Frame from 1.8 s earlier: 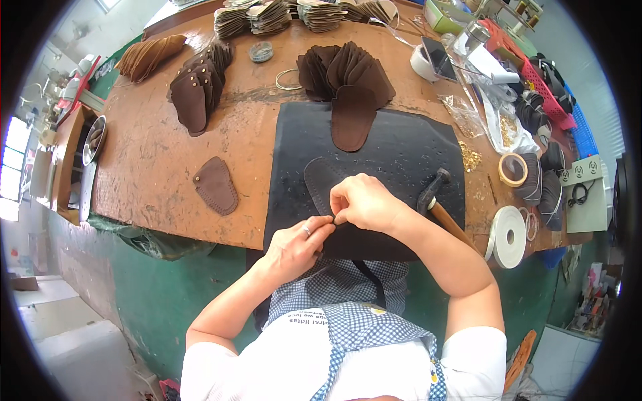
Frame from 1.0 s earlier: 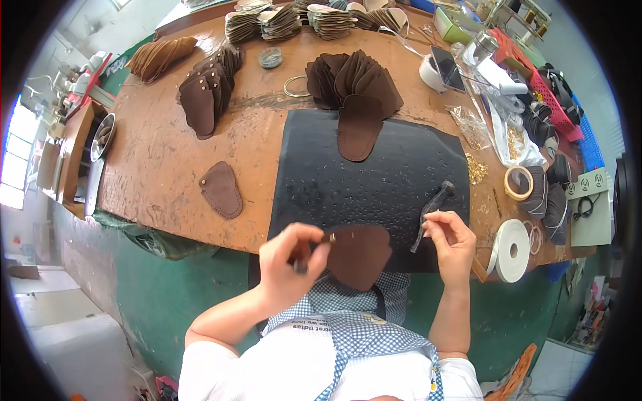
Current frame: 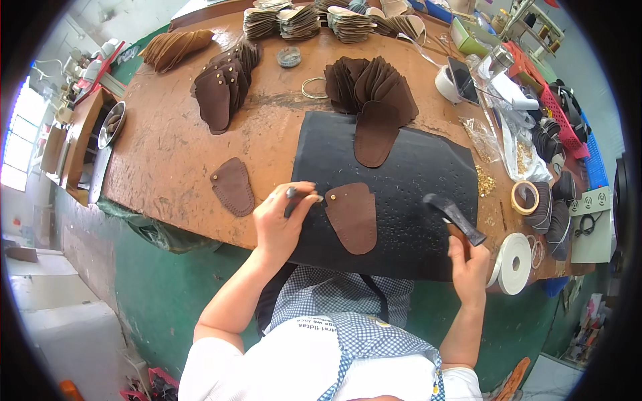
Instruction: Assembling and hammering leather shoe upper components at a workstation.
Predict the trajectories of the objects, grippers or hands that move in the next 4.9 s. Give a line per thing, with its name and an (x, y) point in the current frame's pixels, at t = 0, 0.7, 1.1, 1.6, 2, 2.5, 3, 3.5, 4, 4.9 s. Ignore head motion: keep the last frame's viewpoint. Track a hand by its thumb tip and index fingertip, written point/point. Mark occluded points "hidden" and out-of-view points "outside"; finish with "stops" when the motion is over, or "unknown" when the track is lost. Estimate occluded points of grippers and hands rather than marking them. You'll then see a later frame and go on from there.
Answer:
wooden-handled hammer: (457, 230) (416, 233) (433, 188) (374, 183) (433, 218) (434, 226) stops
brown leather shoe piece: (352, 217) (352, 217) (352, 217) (352, 217) (352, 217) (352, 217) (249, 188) (236, 191) stops
brown leather shoe piece: (376, 133) (376, 133) (376, 133) (376, 133) (376, 133) (376, 133) (376, 133) (379, 136) (380, 140) (356, 259)
small metal rivet punch: (292, 199) (326, 184) (333, 186) (335, 188) (303, 177) (317, 192) (208, 173) (272, 152) (346, 134) (327, 227)
left hand: (310, 196)/(307, 188) (330, 191)/(322, 188) (339, 194)/(327, 189) (340, 197)/(330, 192) (314, 183)/(315, 178) (326, 200)/(317, 185) (224, 174)/(221, 172) (368, 126)/(363, 108) (360, 131)/(354, 124) (344, 229)/(348, 225)
right hand: (451, 238)/(453, 230) (417, 236)/(421, 222) (420, 211)/(421, 174) (378, 206)/(378, 182) (430, 227)/(438, 210) (486, 202)/(486, 201) (477, 194)/(481, 195) (484, 199)/(486, 201) (476, 193)/(474, 190) (355, 234)/(356, 229)

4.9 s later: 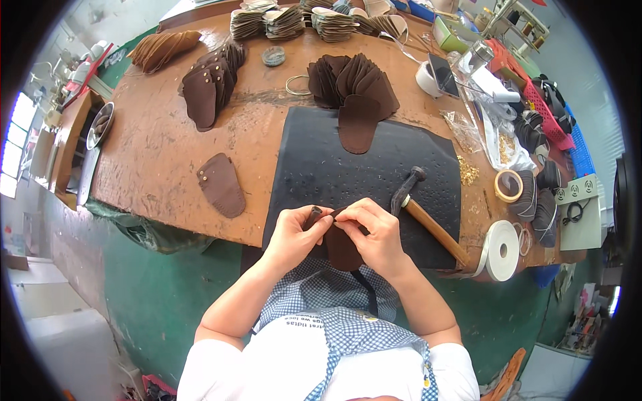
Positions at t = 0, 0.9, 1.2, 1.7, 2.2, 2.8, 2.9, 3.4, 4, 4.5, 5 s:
brown leather shoe piece: (343, 247) (346, 255) (347, 254) (349, 249) (348, 248) (345, 253) (346, 256) (342, 253) (329, 193) stops
small metal rivet punch: (313, 217) (322, 228) (317, 221) (317, 218) (312, 218) (313, 222) (312, 222) (309, 219) hidden hidden hidden
left hand: (330, 218)/(334, 215) (339, 232)/(337, 231) (339, 227)/(338, 227) (339, 225)/(337, 224) (336, 223)/(333, 223) (333, 229)/(331, 227) (333, 229)/(332, 228) (330, 233)/(323, 229) (308, 229)/(326, 221) (301, 245)/(324, 227) (309, 250)/(329, 228)
right hand: (341, 223)/(342, 218) (348, 238)/(352, 227) (346, 231)/(349, 212) (346, 227)/(347, 203) (343, 228)/(346, 203) (341, 232)/(342, 208) (341, 232)/(343, 209) (337, 234)/(340, 210) (470, 160)/(472, 159) (473, 151)/(473, 150) (343, 220)/(339, 219)

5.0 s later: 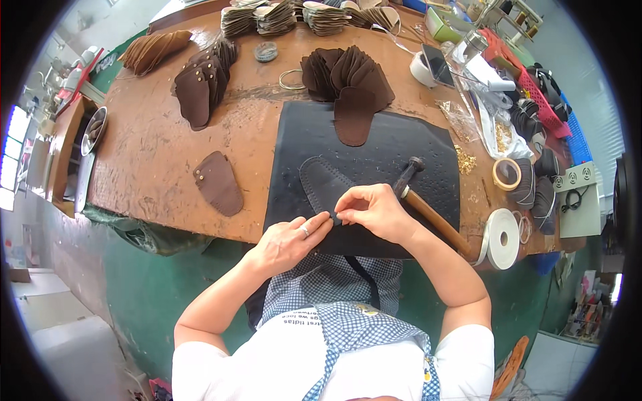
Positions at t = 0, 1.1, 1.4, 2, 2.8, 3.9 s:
brown leather shoe piece: (327, 186) (325, 187) (324, 187) (323, 187) (339, 239) (337, 205)
left hand: (309, 244)/(328, 221) (309, 244)/(327, 226) (308, 245)/(328, 227) (309, 246)/(328, 228) (319, 268)/(332, 260) (284, 197)/(281, 186)
right hand: (342, 212)/(338, 211) (338, 221)/(338, 221) (336, 221)/(338, 222) (337, 221)/(338, 215) (432, 204)/(430, 201) (407, 218)/(410, 214)

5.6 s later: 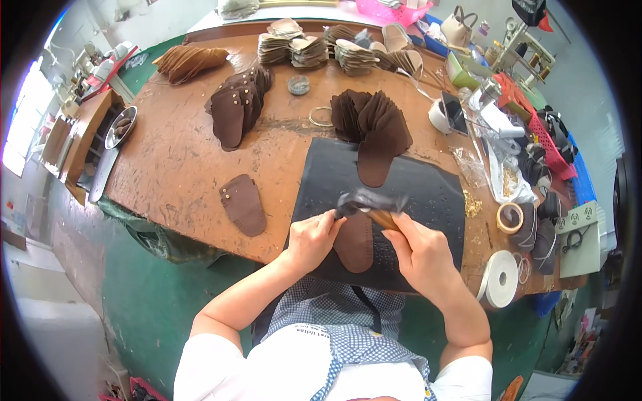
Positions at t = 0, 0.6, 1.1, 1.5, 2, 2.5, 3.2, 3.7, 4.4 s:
wooden-handled hammer: (379, 213) (428, 239) stops
brown leather shoe piece: (354, 243) (354, 243) (353, 238) (300, 215) (351, 218) stops
small metal rivet punch: (338, 214) (322, 219) (317, 212) (319, 228) (324, 281) (327, 353) (339, 348) (339, 340) (320, 223)
left hand: (342, 218)/(333, 216) (331, 224)/(324, 211) (327, 220)/(318, 211) (271, 195)/(264, 193) (362, 293)/(347, 280) (356, 397)/(359, 385) outside/(383, 391) outside/(389, 388) (341, 222)/(344, 224)
right hand: (390, 237)/(389, 214) (426, 246)/(429, 239) (429, 216)/(423, 215) (448, 208)/(440, 228) (444, 207)/(438, 228) (448, 207)/(429, 212) unknown

